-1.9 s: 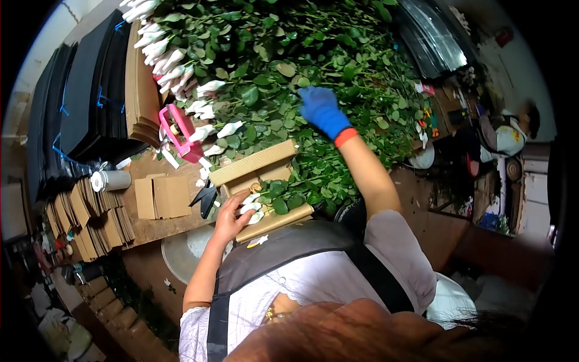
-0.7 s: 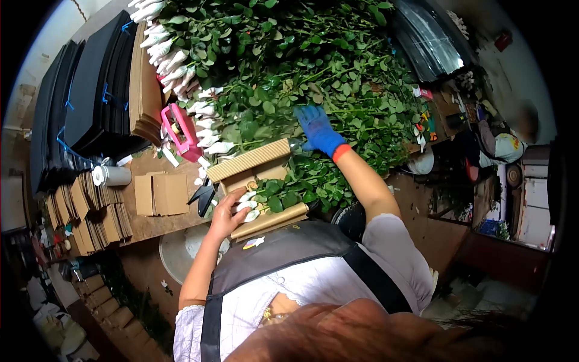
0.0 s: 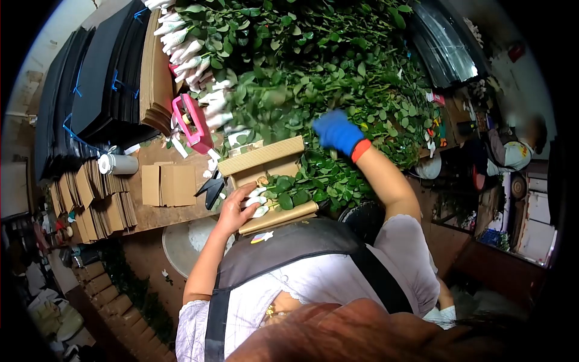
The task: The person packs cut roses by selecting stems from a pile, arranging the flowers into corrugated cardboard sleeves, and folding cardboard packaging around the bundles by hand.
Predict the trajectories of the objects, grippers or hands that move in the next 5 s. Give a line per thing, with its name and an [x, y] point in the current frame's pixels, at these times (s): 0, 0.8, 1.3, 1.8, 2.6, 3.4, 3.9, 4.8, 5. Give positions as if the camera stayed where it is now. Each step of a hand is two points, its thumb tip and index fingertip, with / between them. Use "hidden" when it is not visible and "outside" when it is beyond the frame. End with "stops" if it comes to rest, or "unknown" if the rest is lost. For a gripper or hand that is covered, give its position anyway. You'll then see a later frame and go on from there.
long-stemmed rose: hidden hidden [295, 107] [303, 82] outside hidden hidden hidden hidden
long-stemmed rose: hidden hidden hidden hidden hidden [289, 85] [297, 130] hidden hidden
right hand: [323, 135]/[319, 129] [320, 135]/[318, 132] [318, 112]/[314, 107] [328, 87]/[325, 75] outside [301, 89]/[292, 83] [314, 144]/[310, 138] [301, 88]/[296, 80] [325, 88]/[316, 75]

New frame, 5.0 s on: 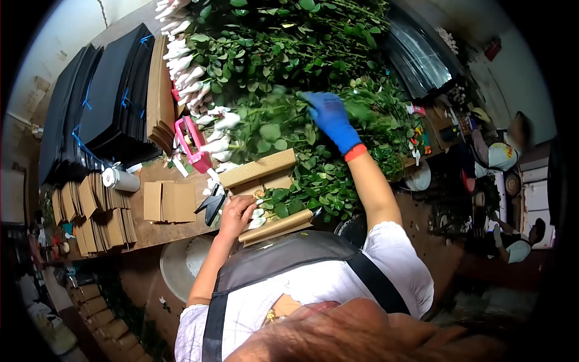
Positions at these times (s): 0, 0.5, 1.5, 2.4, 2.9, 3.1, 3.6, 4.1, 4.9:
long-stemmed rose: [289, 107] [287, 101] [300, 190] hidden hidden hidden hidden hidden hidden
long-stemmed rose: hidden hidden hidden hidden [277, 124] [282, 109] [307, 179] [293, 192] [294, 199]
left hand: [254, 206]/[253, 200] [253, 206]/[252, 202] [253, 206]/[243, 189] [256, 206]/[249, 190] [255, 206]/[248, 190] [255, 206]/[248, 189] [254, 205]/[244, 188] [255, 204]/[242, 188] [233, 198]/[237, 196]
right hand: [311, 106]/[302, 95] [305, 101]/[303, 92] [331, 134]/[332, 120] [346, 103]/[344, 96] [294, 129]/[295, 122] [301, 111]/[295, 100] [332, 174]/[323, 164] [270, 207]/[267, 197] [264, 186]/[265, 178]

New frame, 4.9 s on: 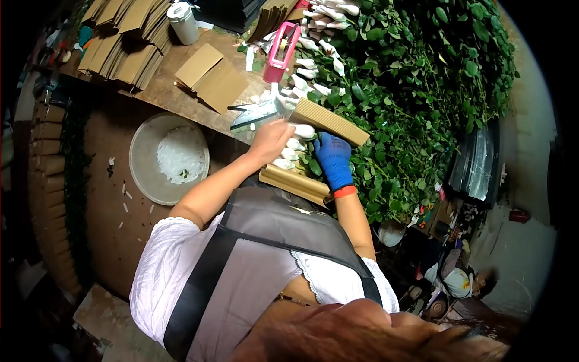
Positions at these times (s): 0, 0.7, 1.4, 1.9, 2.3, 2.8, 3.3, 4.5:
white mesh bud sleeve: [303, 131] [279, 120] [244, 112] [237, 112] [276, 143] [254, 159] [243, 166] hidden
white mesh bud sleeve: [283, 164] [283, 164] [283, 164] [283, 164] [283, 164] [285, 163] [267, 154] hidden
left hand: [289, 127]/[291, 128] [283, 124]/[279, 131] [256, 112]/[255, 122] [250, 111]/[249, 120] [288, 148]/[278, 147] [272, 153]/[262, 151] [254, 146]/[252, 154] [285, 167]/[285, 127]
right hand: [314, 140]/[320, 135] [312, 143]/[320, 137] [306, 150]/[319, 139] [307, 150]/[319, 138] [300, 162]/[306, 158] [299, 168]/[306, 162] [292, 167]/[301, 164] [298, 162]/[309, 161]

